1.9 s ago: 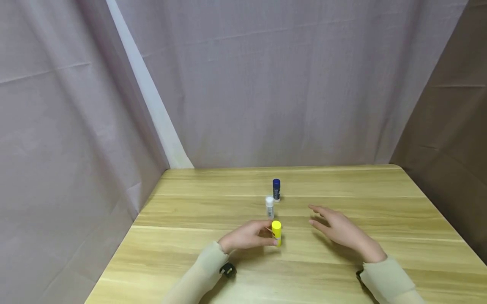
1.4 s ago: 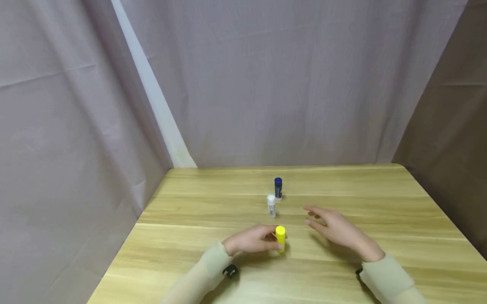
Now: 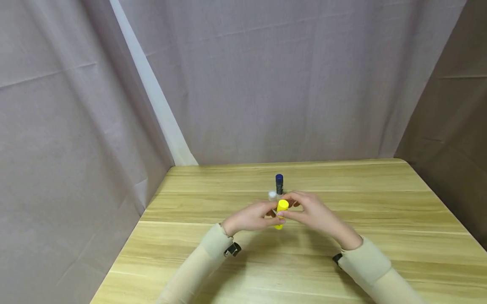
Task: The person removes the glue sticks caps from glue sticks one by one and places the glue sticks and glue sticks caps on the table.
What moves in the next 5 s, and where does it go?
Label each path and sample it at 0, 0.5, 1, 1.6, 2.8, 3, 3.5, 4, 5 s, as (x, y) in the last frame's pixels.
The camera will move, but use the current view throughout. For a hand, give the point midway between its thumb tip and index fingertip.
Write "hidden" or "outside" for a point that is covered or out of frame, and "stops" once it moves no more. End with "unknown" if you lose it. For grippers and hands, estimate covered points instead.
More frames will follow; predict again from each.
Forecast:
yellow glue stick: (280, 220) (279, 227) (279, 227) (278, 226) (245, 219) (236, 219) (234, 217) (234, 217) (226, 218)
yellow cap: (283, 205) (281, 211) (282, 211) (282, 209) (334, 200) (351, 200) (383, 197) (383, 224) (387, 238)
left hand: (295, 216) (292, 223) (291, 225) (290, 225) (256, 222) (248, 221) (246, 219) (245, 220) (237, 221)
right hand: (286, 208) (284, 215) (286, 215) (285, 213) (337, 201) (353, 201) (384, 198) (381, 223) (385, 239)

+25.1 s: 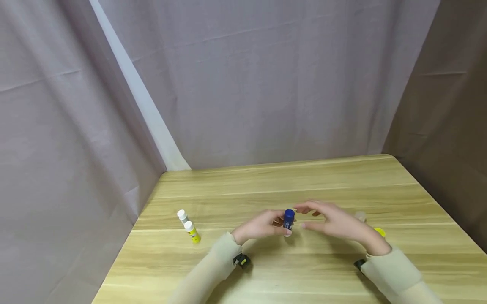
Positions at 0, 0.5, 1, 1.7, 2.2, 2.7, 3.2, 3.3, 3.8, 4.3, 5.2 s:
dark blue glue stick: (288, 225) (288, 240) (288, 245) (288, 249) (286, 249) (285, 246) (286, 244) (286, 244) (284, 245) (283, 244) (281, 248)
dark blue cap: (289, 215) (290, 229) (290, 234) (291, 238) (289, 241) (287, 236) (287, 233) (287, 233) (286, 233) (285, 228) (291, 221)
left hand: (301, 225) (300, 242) (302, 246) (301, 251) (298, 255) (299, 247) (299, 243) (299, 244) (295, 247) (296, 248) (294, 252)
right hand: (305, 215) (295, 230) (293, 239) (293, 245) (292, 247) (292, 241) (291, 238) (291, 238) (288, 234) (290, 231) (298, 221)

